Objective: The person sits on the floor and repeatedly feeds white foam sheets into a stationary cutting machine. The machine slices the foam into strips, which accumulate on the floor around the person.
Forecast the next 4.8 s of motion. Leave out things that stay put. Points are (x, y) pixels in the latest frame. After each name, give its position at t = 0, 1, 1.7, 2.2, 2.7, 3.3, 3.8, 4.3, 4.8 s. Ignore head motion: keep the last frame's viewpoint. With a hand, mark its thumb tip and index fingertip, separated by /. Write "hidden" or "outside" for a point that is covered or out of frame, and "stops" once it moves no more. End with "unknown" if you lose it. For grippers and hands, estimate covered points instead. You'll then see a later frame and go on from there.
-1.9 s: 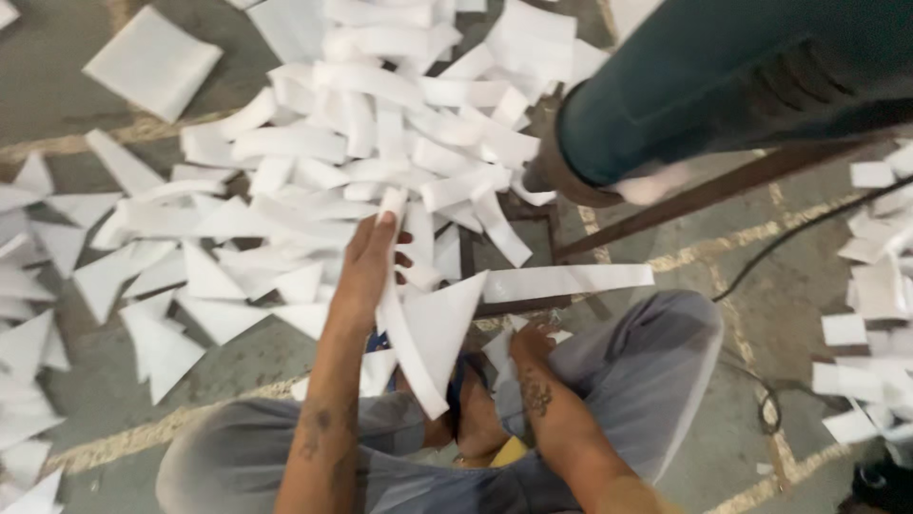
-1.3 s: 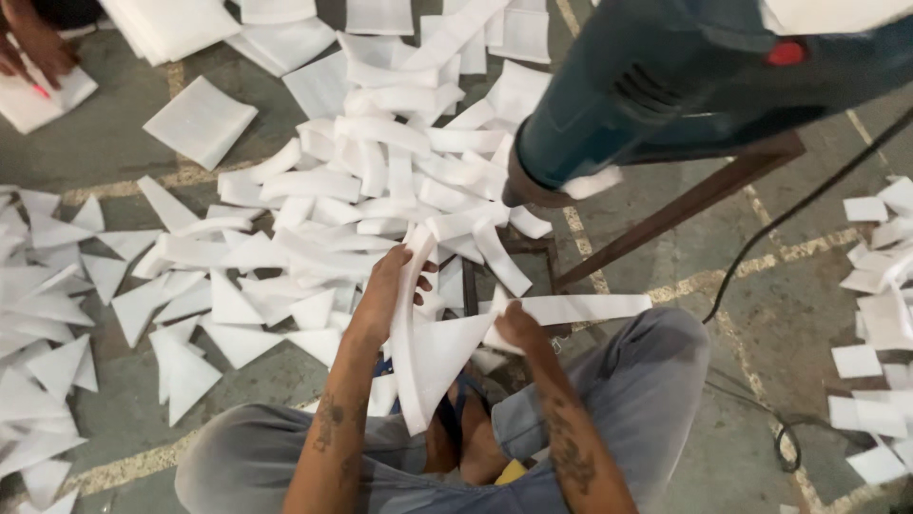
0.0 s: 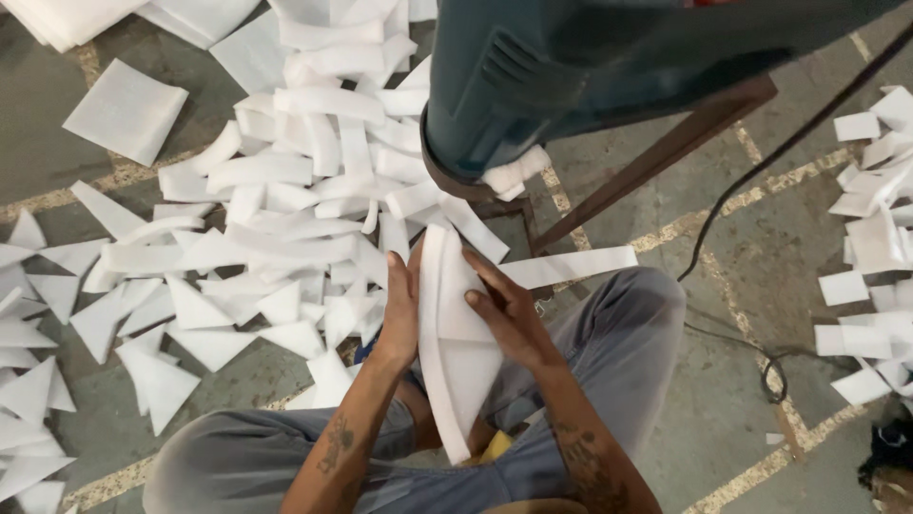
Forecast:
white foam strip with attached triangle: (449, 350) (440, 339) (478, 235) (448, 252) (486, 313) (481, 322) (463, 310) (439, 261) (462, 286)
left hand: (391, 253)/(439, 232) (414, 288)/(423, 229) (434, 319)/(431, 304) (424, 273)/(426, 255) (453, 313)/(454, 272) (467, 322)/(480, 272) (447, 299)/(453, 254) (423, 239)/(424, 197) (448, 287)/(455, 245)
right hand: (465, 295)/(467, 253) (456, 307)/(462, 261) (498, 274)/(497, 269) (496, 311)/(491, 301) (536, 288)/(539, 243) (528, 289)/(514, 255) (497, 251)/(472, 236) (465, 193)/(446, 176) (490, 248)/(483, 216)

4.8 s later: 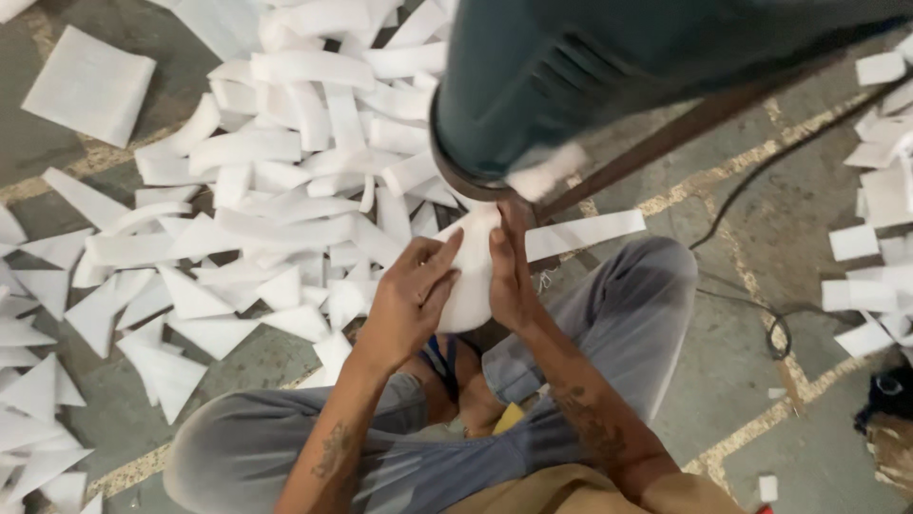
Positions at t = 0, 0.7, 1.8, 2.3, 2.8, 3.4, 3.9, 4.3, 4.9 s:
white foam strip with attached triangle: (471, 271) (456, 259) (499, 305) (483, 302) (463, 280) (433, 228) (474, 276) (448, 259) (482, 211)
left hand: (456, 274)/(462, 229) (439, 250)/(435, 228) (483, 328)/(487, 253) (479, 329)/(477, 251) (447, 285)/(449, 232) (414, 219)/(411, 169) (457, 290)/(463, 244) (434, 260)/(418, 228) (367, 273)/(356, 261)
right hand: (499, 229)/(489, 193) (475, 286)/(480, 245) (548, 279)/(540, 231) (531, 265)/(520, 228) (502, 225)/(472, 211) (471, 168)/(448, 152) (506, 242)/(497, 205) (466, 276)/(474, 234) (509, 224)/(481, 230)

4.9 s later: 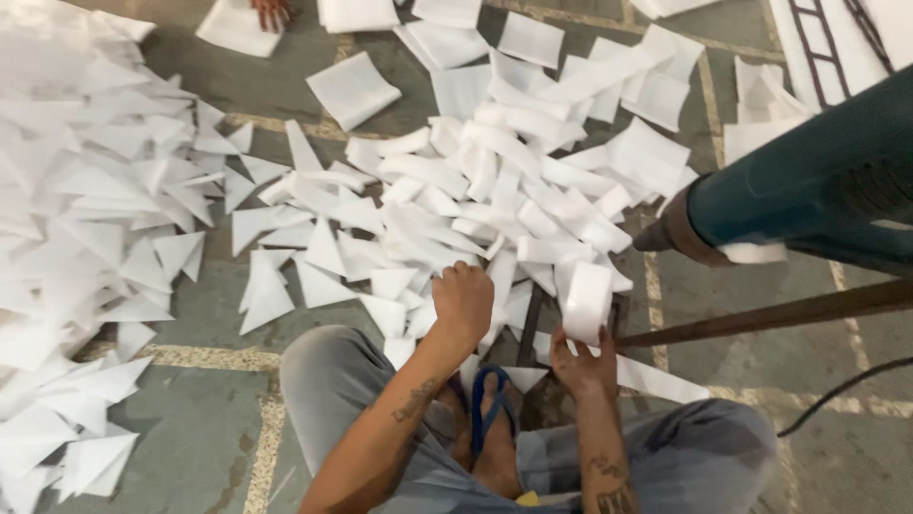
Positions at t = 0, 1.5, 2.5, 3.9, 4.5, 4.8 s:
thick white foam strip: hidden (497, 278) (479, 326) (511, 384) (531, 360) (544, 335)
white foam triangle: hidden hidden (470, 243) (557, 360) (553, 332) (570, 316)
left hand: (477, 296)/(474, 283) (462, 278)/(432, 273) (487, 266)/(439, 235) (545, 314)/(553, 291) (538, 246)/(579, 260) (555, 223)/(603, 237)
right hand: (605, 324)/(577, 318) (470, 324)/(490, 316) (476, 381)/(487, 356) (562, 373)/(583, 331) (570, 332)/(575, 309) (587, 310)/(587, 299)

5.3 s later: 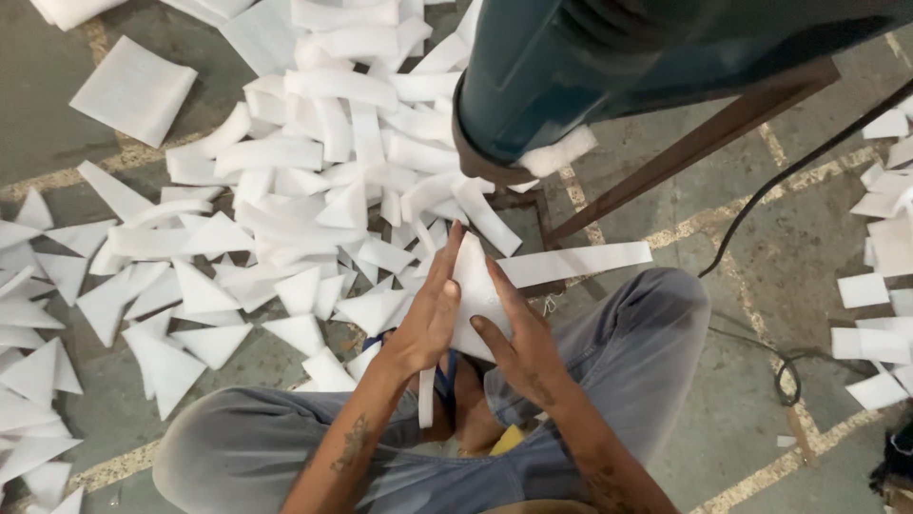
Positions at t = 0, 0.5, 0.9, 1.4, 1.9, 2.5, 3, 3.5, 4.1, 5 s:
thick white foam strip: (434, 343) (378, 269) (345, 289) (352, 324) (394, 341) (442, 352) (447, 352) (439, 331) (435, 293) (506, 239)
white foam triangle: (476, 300) (418, 264) (383, 282) (412, 346) (436, 383) (473, 389) (480, 384) (472, 366) (469, 315) hidden
white foam triangle: hidden hidden hidden hidden (546, 245) (487, 310) (490, 304) (474, 290) (466, 262) hidden
left hand: (451, 278)/(456, 222) (312, 210)/(310, 219) (291, 231)/(265, 207) (325, 234)/(351, 214) (402, 250)/(430, 257) (457, 268)/(470, 238) (460, 271)/(470, 237) (414, 241)/(459, 231) (398, 188)/(454, 180) (455, 265)/(433, 251)
right hand: (473, 316)/(491, 259) (429, 289)/(422, 268) (374, 305)/(374, 271) (398, 311)/(403, 286) (553, 276)/(562, 235) (509, 326)/(515, 277) (507, 324)/(515, 275) (480, 303)/(487, 249) (485, 254)/(490, 243) (545, 265)/(542, 243)

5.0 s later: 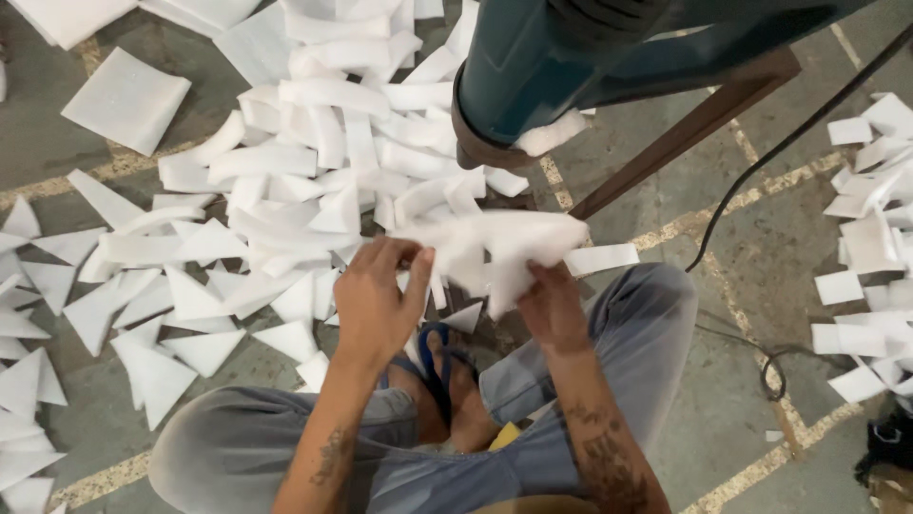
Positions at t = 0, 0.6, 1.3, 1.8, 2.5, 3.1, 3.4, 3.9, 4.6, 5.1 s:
thick white foam strip: (488, 240) (457, 235) (509, 296) (498, 298) (484, 293) (450, 241) (457, 263) (484, 276) (480, 294) (499, 288)
left hand: (439, 265)/(417, 253) (440, 261)/(439, 255) (474, 288)/(479, 250) (483, 298)/(489, 254) (467, 288)/(473, 250) (427, 225)/(425, 185) (444, 251)/(448, 210) (466, 289)/(467, 251) (457, 292)/(463, 257) (479, 311)/(486, 252)
right hand: (527, 265)/(523, 244) (472, 312)/(456, 304) (564, 262)/(563, 217) (539, 263)/(531, 218) (516, 244)/(482, 226) (472, 174)/(436, 157) (492, 206)/(474, 180) (548, 251)/(504, 226) (512, 298)/(516, 241) (536, 267)/(527, 223)

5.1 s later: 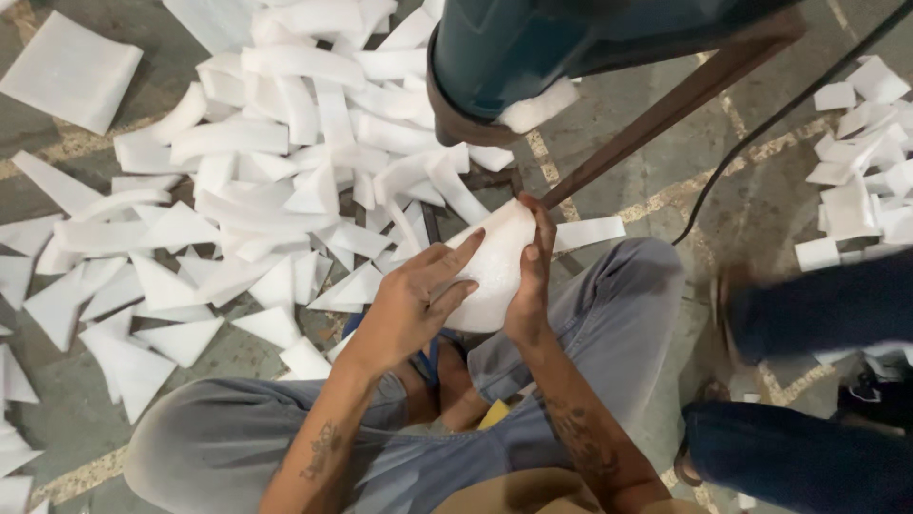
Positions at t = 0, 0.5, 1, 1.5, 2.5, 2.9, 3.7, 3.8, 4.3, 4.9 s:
thick white foam strip: (495, 268) (476, 258) (446, 226) (449, 211) (458, 225) (86, 410) hidden hidden hidden hidden
thick white foam strip: hidden hidden hidden hidden hidden hidden (373, 247) (379, 249) (348, 258) (382, 351)
white foam triangle: hidden hidden hidden hidden hidden hidden hidden hidden (402, 307) (486, 315)
left hand: (474, 293)/(482, 230) (460, 277)/(465, 221) (422, 225)/(422, 176) (432, 215)/(436, 164) (356, 225)/(328, 193) (148, 240)/(156, 218) (200, 230)/(215, 204) (217, 231)/(230, 203) (291, 218)/(219, 225) (361, 216)/(404, 242)
right hand: (534, 247)/(525, 199) (523, 228)/(499, 192) (481, 170)/(441, 152) (489, 172)/(464, 144) (492, 239)/(472, 234) (392, 248)/(363, 247) (386, 305)/(392, 275) (387, 306)/(392, 279) (412, 326)/(401, 313) (490, 337)/(482, 282)

